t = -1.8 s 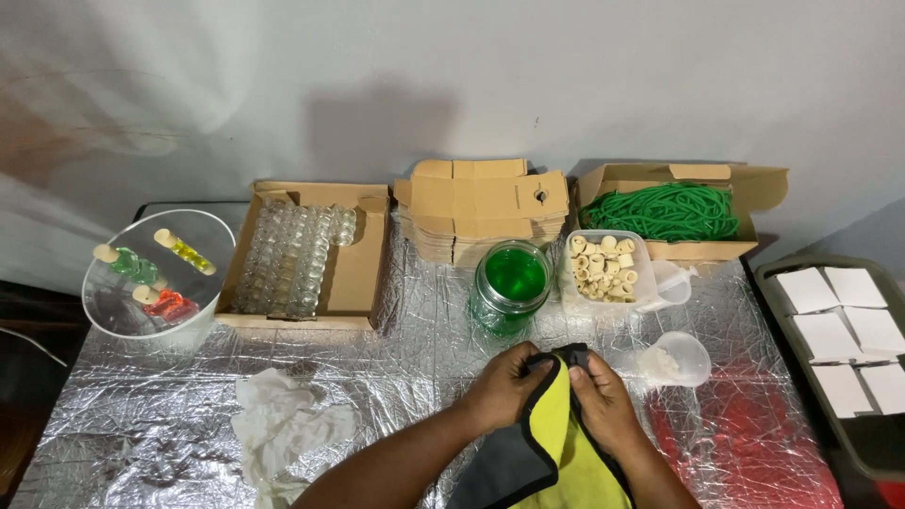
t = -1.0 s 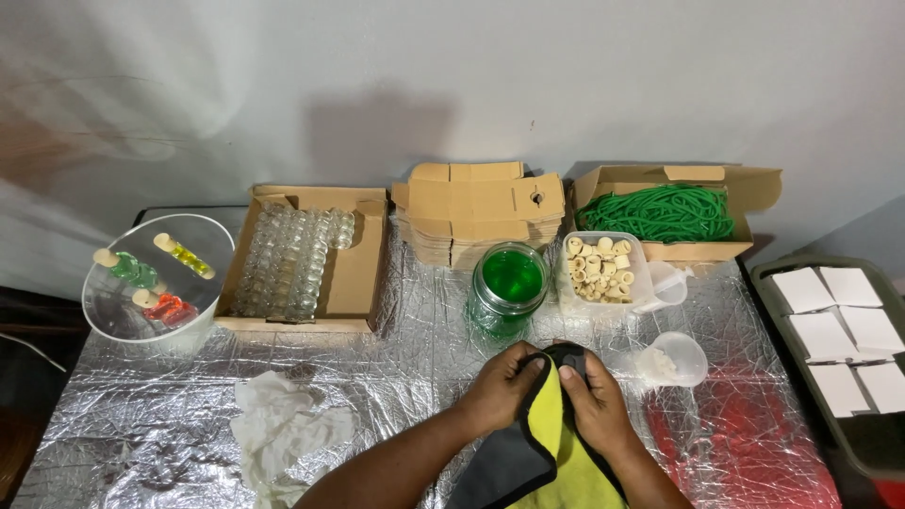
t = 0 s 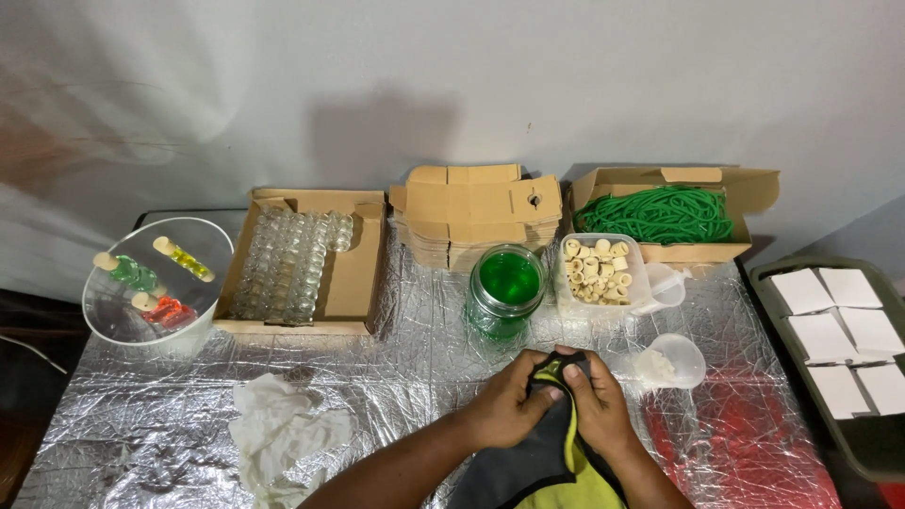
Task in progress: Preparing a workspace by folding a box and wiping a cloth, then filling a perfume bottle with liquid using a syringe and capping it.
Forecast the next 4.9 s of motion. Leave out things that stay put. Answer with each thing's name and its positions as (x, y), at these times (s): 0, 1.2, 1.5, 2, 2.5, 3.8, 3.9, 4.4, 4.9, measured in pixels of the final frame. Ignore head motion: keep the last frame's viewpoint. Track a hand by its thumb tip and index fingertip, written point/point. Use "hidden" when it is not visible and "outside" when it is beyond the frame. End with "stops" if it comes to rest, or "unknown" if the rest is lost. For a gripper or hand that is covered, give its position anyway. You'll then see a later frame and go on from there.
yellow and grey cloth: (544, 452) (538, 447) (536, 449) (539, 446) (541, 445) (547, 438) stops
left hand: (555, 388)/(553, 366) (539, 356)/(543, 362) (553, 365)/(547, 363) (543, 365)/(544, 344) (545, 368)/(553, 339) (560, 383)/(562, 357) (556, 376)/(559, 352) (561, 387)/(563, 362) (555, 380)/(560, 366)
right hand: (569, 369)/(558, 351) (555, 377)/(550, 342) (548, 388)/(555, 352) (562, 371)/(552, 348) (557, 375)/(552, 349) (571, 364)/(560, 352) stops

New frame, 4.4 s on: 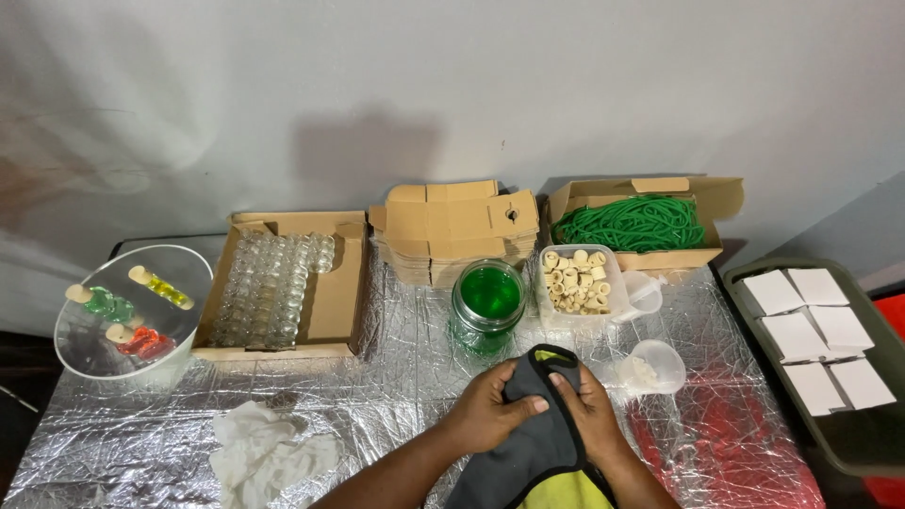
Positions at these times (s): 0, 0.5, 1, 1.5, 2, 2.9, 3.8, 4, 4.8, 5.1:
yellow and grey cloth: (533, 447) (533, 445) (532, 461) (529, 463) (530, 450) (530, 452) (535, 449) (535, 452) (530, 479) (526, 484)
left hand: (545, 399)/(546, 374) (538, 393)/(543, 379) (537, 393)/(543, 381) (524, 377)/(524, 377) (527, 376)/(528, 380) (529, 378)/(534, 376) (524, 372)/(524, 381) (518, 366)/(520, 380) (541, 399)/(521, 380) (531, 383)/(522, 393)
right hand: (554, 377)/(546, 362) (556, 371)/(546, 371) (552, 372)/(543, 371) (544, 382)/(530, 370) (553, 379)/(540, 382) (555, 382)/(543, 381) (555, 387)/(543, 393) (557, 384)/(543, 397) (552, 367)/(537, 370) (550, 363)/(543, 366)

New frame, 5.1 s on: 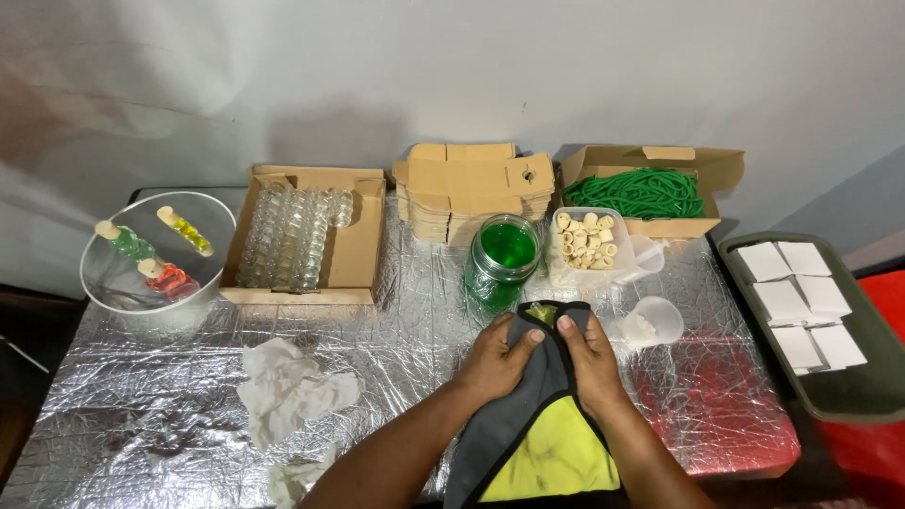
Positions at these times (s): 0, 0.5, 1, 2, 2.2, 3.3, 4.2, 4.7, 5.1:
yellow and grey cloth: (537, 416) (539, 418) (538, 415) (539, 405) (543, 399) (520, 393) (514, 394) stops
small clear glass bottle: hidden (542, 320) (540, 317) (576, 332) (594, 326) (543, 347) (540, 323) stops
left hand: (545, 325)/(535, 335) (544, 332)/(549, 318) (548, 342)/(533, 314) (533, 325)/(531, 308) (505, 322)/(500, 300) (424, 354)/(423, 342) (501, 416)/(495, 354) stops
right hand: (562, 310)/(554, 314) (559, 319)/(555, 328) (561, 342)/(557, 313) (577, 344)/(575, 319) (588, 334)/(594, 313) (540, 356)/(543, 338) (540, 338)/(551, 298) (555, 379)/(553, 342) (555, 377)/(553, 340)

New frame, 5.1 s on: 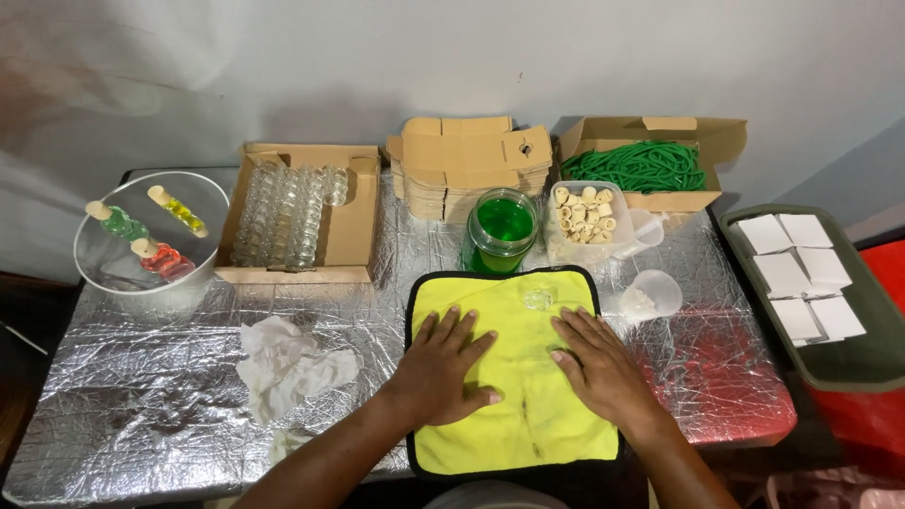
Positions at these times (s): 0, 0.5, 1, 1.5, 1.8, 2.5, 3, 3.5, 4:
clear plastic syringe: (646, 229) (646, 229) (649, 222) (649, 225) (676, 206) (508, 205) stops
left hand: (500, 393)/(495, 330) (531, 333)/(526, 300) (523, 334)/(523, 314) (522, 334)/(522, 316) (526, 334)/(524, 316) (506, 239)/(486, 190) (517, 223)/(510, 171) (515, 216)/(513, 185) (518, 210)/(515, 182)
right hand: (555, 354)/(553, 317) (601, 344)/(589, 321) (664, 228)/(669, 209) (666, 220)/(666, 205) (696, 198)/(697, 182) (530, 187)/(518, 168) (660, 204)/(642, 192) (664, 245)/(650, 240) (680, 252)/(664, 233)

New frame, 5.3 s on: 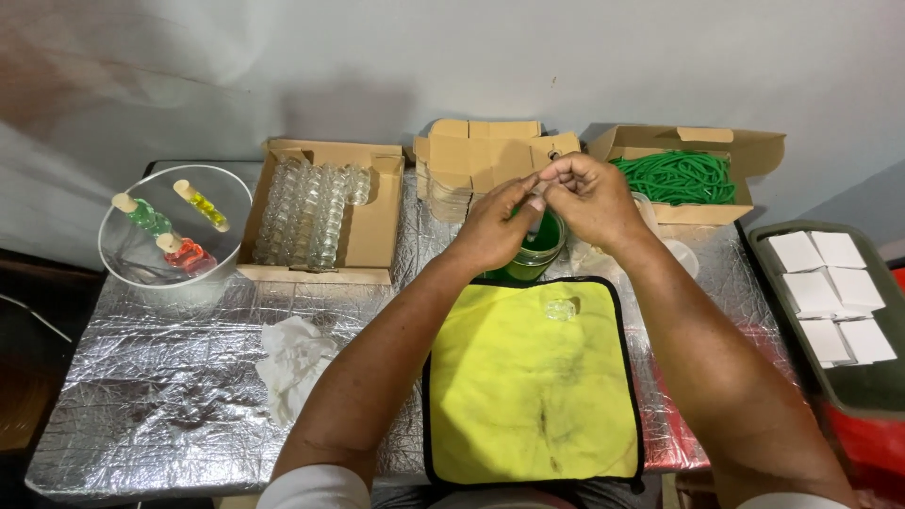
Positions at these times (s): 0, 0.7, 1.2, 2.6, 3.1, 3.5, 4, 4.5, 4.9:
left hand: (541, 202)/(542, 177) (540, 217)/(534, 176) (531, 208)/(531, 195) (529, 212)/(529, 213) stops
right hand: (549, 190)/(541, 176) (551, 194)/(536, 182) (546, 193)/(530, 181) (536, 209)/(524, 192) (536, 208)/(524, 193) stops

